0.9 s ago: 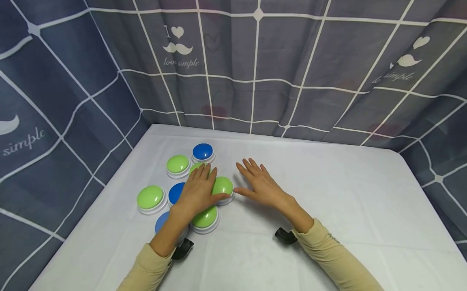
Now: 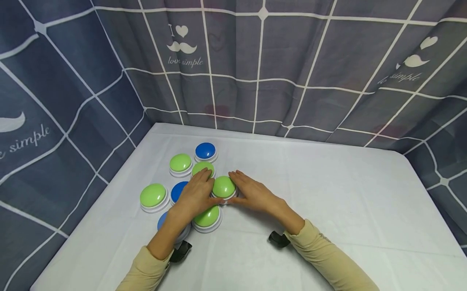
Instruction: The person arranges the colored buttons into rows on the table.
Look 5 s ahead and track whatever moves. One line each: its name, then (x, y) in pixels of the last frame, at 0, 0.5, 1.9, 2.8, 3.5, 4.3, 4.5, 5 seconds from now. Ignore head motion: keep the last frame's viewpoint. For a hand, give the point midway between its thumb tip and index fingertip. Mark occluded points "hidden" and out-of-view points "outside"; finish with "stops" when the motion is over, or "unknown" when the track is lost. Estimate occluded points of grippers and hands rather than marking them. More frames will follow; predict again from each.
green button with white base: (224, 188) (224, 188) (226, 186) (240, 168) (243, 159) stops
left hand: (216, 193) (216, 194) (218, 192) (233, 171) (237, 162) (236, 163) (235, 163) (231, 160)
right hand: (226, 188) (226, 190) (227, 188) (243, 169) (245, 160) stops

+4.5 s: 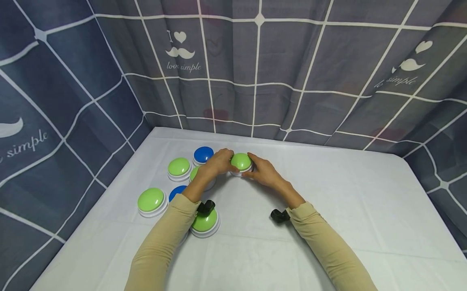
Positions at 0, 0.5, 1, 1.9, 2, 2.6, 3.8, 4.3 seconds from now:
green button with white base: (204, 221) (204, 221) (204, 221) (204, 221) (204, 221) (203, 220) (211, 208) (237, 188)
left hand: (234, 166) (229, 163) (212, 177) (190, 226) (190, 228) (193, 230) (204, 217) (229, 194)
right hand: (244, 164) (245, 162) (231, 172) (207, 215) (206, 217) (203, 222) (212, 211) (238, 190)

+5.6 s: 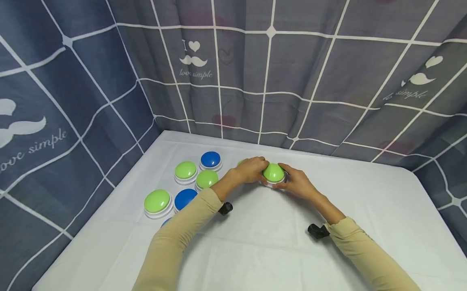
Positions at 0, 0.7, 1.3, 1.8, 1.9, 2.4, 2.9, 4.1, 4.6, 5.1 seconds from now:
light blue button with white base: (169, 224) (169, 224) (169, 224) (169, 224) (169, 224) (169, 224) (169, 224) (169, 233) (171, 227) (192, 209)
left hand: (267, 177) (265, 177) (257, 172) (227, 177) (214, 180) (155, 220) (149, 246) (164, 238) (166, 235) (189, 214)
right hand: (275, 175) (275, 174) (270, 168) (247, 173) (241, 177) (206, 205) (186, 228) (178, 235) (178, 229) (200, 209)

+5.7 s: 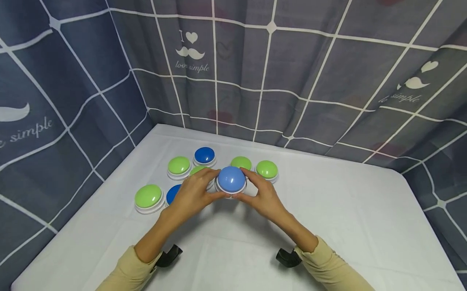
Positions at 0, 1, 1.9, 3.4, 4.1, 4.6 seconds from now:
light blue button with white base: (231, 181) (292, 171) (294, 177) (290, 176) stops
left hand: (223, 186) (286, 173) (288, 181) (283, 172) (233, 167) (182, 176)
right hand: (235, 184) (297, 174) (300, 180) (298, 173) (254, 172) (210, 189)

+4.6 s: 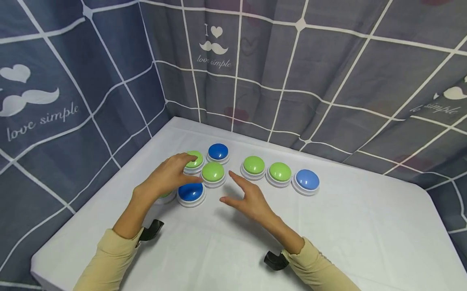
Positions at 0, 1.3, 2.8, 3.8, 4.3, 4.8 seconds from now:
dark blue button with white base: (190, 192) (192, 192) (294, 183) (338, 187) (335, 191) (335, 192)
left hand: (197, 171) (183, 195) (289, 185) (333, 189) (331, 194) (330, 195)
right hand: (223, 187) (197, 197) (302, 186) (346, 192) (344, 195) (342, 197)

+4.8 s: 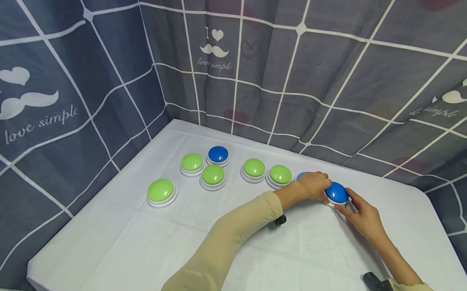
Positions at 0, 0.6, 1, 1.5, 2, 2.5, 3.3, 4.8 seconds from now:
dark blue button with white base: (218, 155) (218, 155) (218, 155) (218, 155) (218, 155) (218, 155) (219, 156) (250, 162)
left hand: (330, 197) (322, 187) (296, 165) (254, 145) (212, 151) (208, 156) (210, 158) (239, 166)
right hand: (342, 199) (339, 189) (321, 174) (283, 160) (253, 158) (233, 154) (221, 159) (253, 164)

